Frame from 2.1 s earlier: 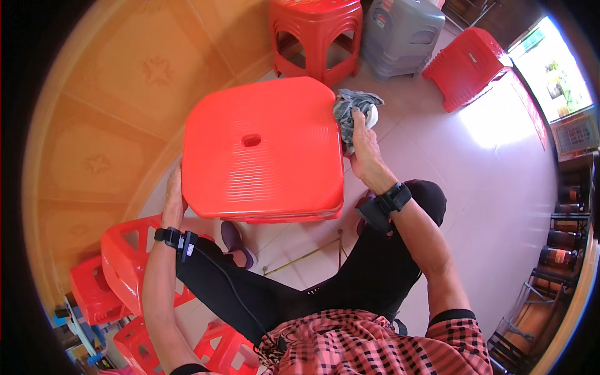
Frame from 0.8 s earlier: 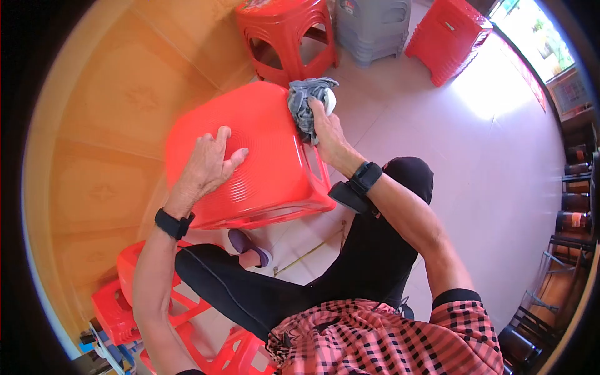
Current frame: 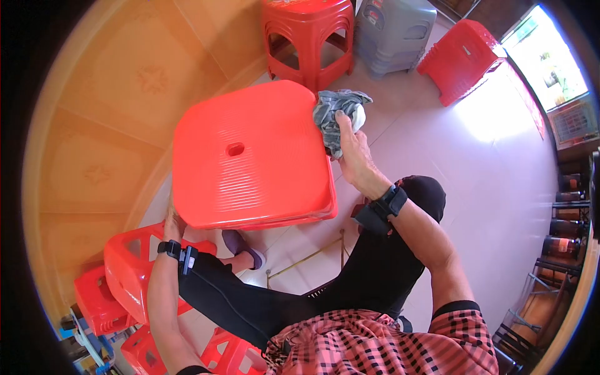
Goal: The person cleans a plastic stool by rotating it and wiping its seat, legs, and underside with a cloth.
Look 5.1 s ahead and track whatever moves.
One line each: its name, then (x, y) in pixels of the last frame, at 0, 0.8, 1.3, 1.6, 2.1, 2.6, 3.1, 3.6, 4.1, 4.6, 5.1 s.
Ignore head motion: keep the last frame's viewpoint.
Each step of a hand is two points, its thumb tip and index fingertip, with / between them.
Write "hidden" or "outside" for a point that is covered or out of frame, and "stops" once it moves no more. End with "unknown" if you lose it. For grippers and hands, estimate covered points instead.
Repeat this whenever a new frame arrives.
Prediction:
grey and white cloth: (339, 114) (365, 137) (368, 123) (363, 118) (309, 157) (300, 201) (302, 202) (302, 202) (299, 200) (300, 205) (240, 225)
plain red plastic stool: (253, 157) (266, 138) (264, 146) (275, 150) (255, 155) (253, 160) (263, 154) (269, 155) (271, 158) (261, 159) (255, 163)
red plastic stool with yellow lettering: hidden hidden hidden hidden (199, 144) (187, 148) (203, 134) (214, 132) (217, 138) (211, 137) (211, 140)
left hand: (173, 175)/(188, 170) (186, 103)/(199, 115) (240, 116)/(245, 131) (286, 148)/(285, 155) (295, 166)/(295, 170) (214, 128)/(204, 125) (218, 117)/(198, 112) (210, 113)/(202, 118) (211, 115)/(202, 114) (213, 113)/(204, 112) (215, 112)/(206, 115)
right hand: (338, 113)/(327, 120) (362, 129)/(352, 131) (365, 118)/(355, 126) (360, 123)/(352, 126) (312, 168)/(317, 168) (312, 216)/(312, 194) (317, 217)/(312, 193) (319, 216)/(316, 196) (313, 214)/(316, 196) (314, 219)/(315, 201) (262, 233)/(256, 211)

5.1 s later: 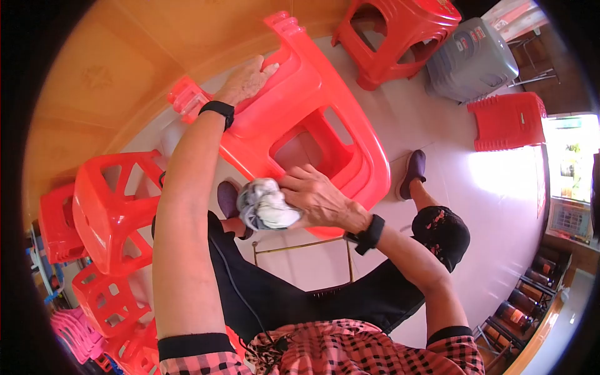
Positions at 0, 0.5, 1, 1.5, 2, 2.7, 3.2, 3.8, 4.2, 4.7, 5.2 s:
grey and white cloth: (266, 205) (297, 92) (267, 29) (299, 31) (298, 34) (302, 41) (252, 69) (293, 41) (304, 30) (328, 36) (379, 61)
plain red plastic stool: (305, 141) (300, 146) (297, 134) (299, 145) (293, 150) (297, 151) (323, 158) (328, 150) (333, 142) (343, 144) (356, 166)
red plastic stool with yellow lettering: (262, 94) (252, 110) (251, 100) (275, 96) (267, 85) (258, 91) (353, 68) (265, 105) (272, 98) (293, 93) (324, 106)
left hand: (276, 62)/(261, 61) (280, 71)/(263, 61) (282, 69)/(264, 61) (292, 71)/(272, 56) (230, 39)/(218, 34) (194, 62)/(194, 68) (245, 29)/(238, 39) (279, 15)/(283, 13) outside/(304, 1) (329, 6)/(329, 12) (373, 42)/(377, 42)
right hand: (288, 223)/(291, 196) (310, 109)/(312, 91) (277, 35)/(285, 23) (310, 39)/(318, 28) (306, 42)/(315, 29) (315, 49)/(313, 54) (278, 79)/(274, 46) (304, 51)/(310, 23) (313, 39)/(318, 18) (337, 43)/(343, 24) (385, 71)/(389, 54)

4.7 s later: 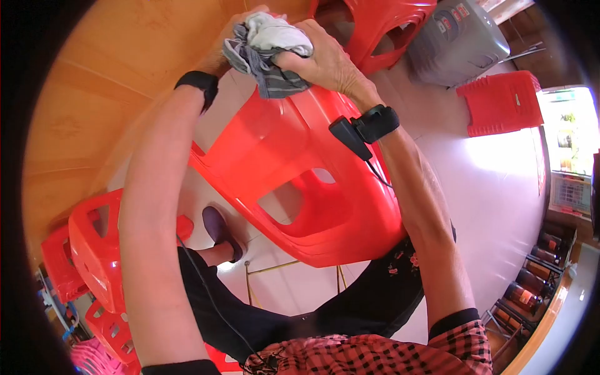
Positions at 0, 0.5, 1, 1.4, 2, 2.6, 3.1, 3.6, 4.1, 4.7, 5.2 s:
grey and white cloth: (266, 53) (339, 67) (318, 68) (317, 74) (320, 70) (330, 82) (344, 73) (287, 116) (301, 123) (334, 122) (237, 135)
plain red plastic stool: (305, 178) (328, 190) (319, 177) (316, 176) (314, 178) (312, 182) (299, 188) (289, 191) (295, 193) (306, 219) (300, 224)
red plastic stool with yellow lettering: (239, 129) (284, 130) (278, 121) (277, 121) (281, 118) (281, 125) (278, 123) (244, 132) (247, 132) (274, 143) (225, 190)
left hand: (266, 12)/(268, 19) (333, 41)/(341, 39) (327, 39)/(330, 37) (330, 40)/(333, 39) (335, 40)/(337, 39) (348, 44)/(349, 42) (321, 24)/(305, 8) (182, 85)/(185, 92) (197, 88)/(195, 95) (225, 82)/(207, 95) (232, 58)/(216, 78)
right hand: (275, 61)/(286, 31) (347, 78)/(352, 54) (327, 63)/(334, 51) (330, 67)/(335, 57) (332, 64)/(339, 57) (342, 75)/(346, 68) (349, 80)/(354, 67) (293, 121)/(294, 103) (309, 126)/(309, 120) (346, 123)/(335, 126) (255, 143)/(246, 99)

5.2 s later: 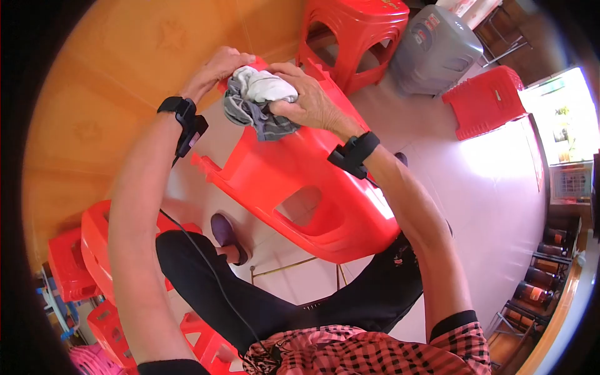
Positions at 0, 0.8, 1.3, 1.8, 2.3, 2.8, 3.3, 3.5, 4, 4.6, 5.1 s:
grey and white cloth: (259, 101) (253, 110) (273, 124) (279, 120) (375, 145) (417, 161) (405, 150) (407, 150) (403, 143) (417, 133) (461, 115)
plain red plastic stool: (305, 187) (306, 184) (323, 197) (329, 191) (340, 186) (346, 165) (337, 172) (339, 170) (327, 162) (356, 172) (422, 156)
red plastic stool with yellow lettering: (242, 155) (240, 158) (244, 166) (244, 149) (264, 123) (273, 104) (269, 117) (268, 112) (247, 101) (238, 116) (229, 131)
left hand: (255, 57)/(240, 72) (257, 52)/(246, 45) (229, 50)/(229, 46) (235, 46)/(227, 34) (292, 149)/(288, 149) (310, 148)/(296, 165) (278, 138)/(266, 115) (273, 134)/(258, 101) (239, 95)/(214, 76) (191, 96)/(180, 78) (199, 107)/(200, 79)
right hand: (272, 105)/(267, 78) (261, 113)/(259, 88) (284, 124)/(279, 97) (295, 126)/(292, 99) (386, 148)/(386, 127) (428, 153)/(416, 152) (413, 146)/(400, 154) (415, 145)/(405, 158) (407, 151)/(409, 143) (423, 138)/(424, 136) (464, 113)/(474, 121)

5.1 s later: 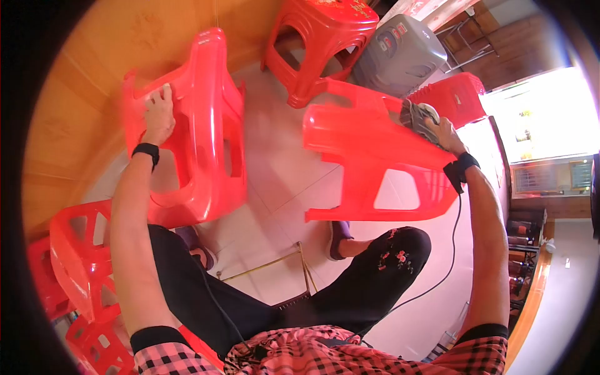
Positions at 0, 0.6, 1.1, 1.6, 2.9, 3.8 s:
grey and white cloth: (420, 120) (426, 183) (405, 208) (403, 153) (285, 94) (287, 103)
plain red plastic stool: (380, 157) (434, 191) (433, 202) stops
red plastic stool with yellow lettering: (192, 136) (234, 142) (245, 154) (261, 181) (271, 175) (270, 186)
left hand: (164, 111)/(165, 82) (201, 115)/(200, 88) (220, 131)/(216, 100) (257, 146)/(260, 121) (309, 76)/(299, 78) (198, 73)/(187, 81)
right hand: (423, 119)/(432, 125) (427, 180)/(437, 182) (408, 210)/(416, 209) (407, 153)/(413, 157) (285, 93)/(298, 71) (292, 105)/(299, 88)

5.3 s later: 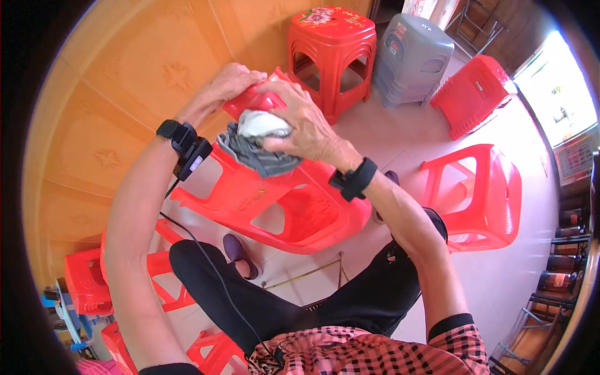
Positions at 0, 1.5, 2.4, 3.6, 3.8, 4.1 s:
grey and white cloth: (257, 142) (208, 133) (250, 147) (251, 245) (234, 234) (235, 191)
red plastic stool with yellow lettering: (277, 192) (254, 187) (284, 203) (299, 186) (302, 177) (306, 177)
left hand: (261, 74)/(256, 90) (205, 95)/(211, 97) (249, 117)/(245, 123) (212, 221)/(215, 222) (221, 177)/(225, 179) (222, 142)/(226, 148)
right hand: (265, 145)/(268, 120) (200, 129)/(198, 111) (243, 142)/(242, 132) (256, 243)/(246, 229) (239, 231)/(226, 214) (234, 186)/(226, 174)

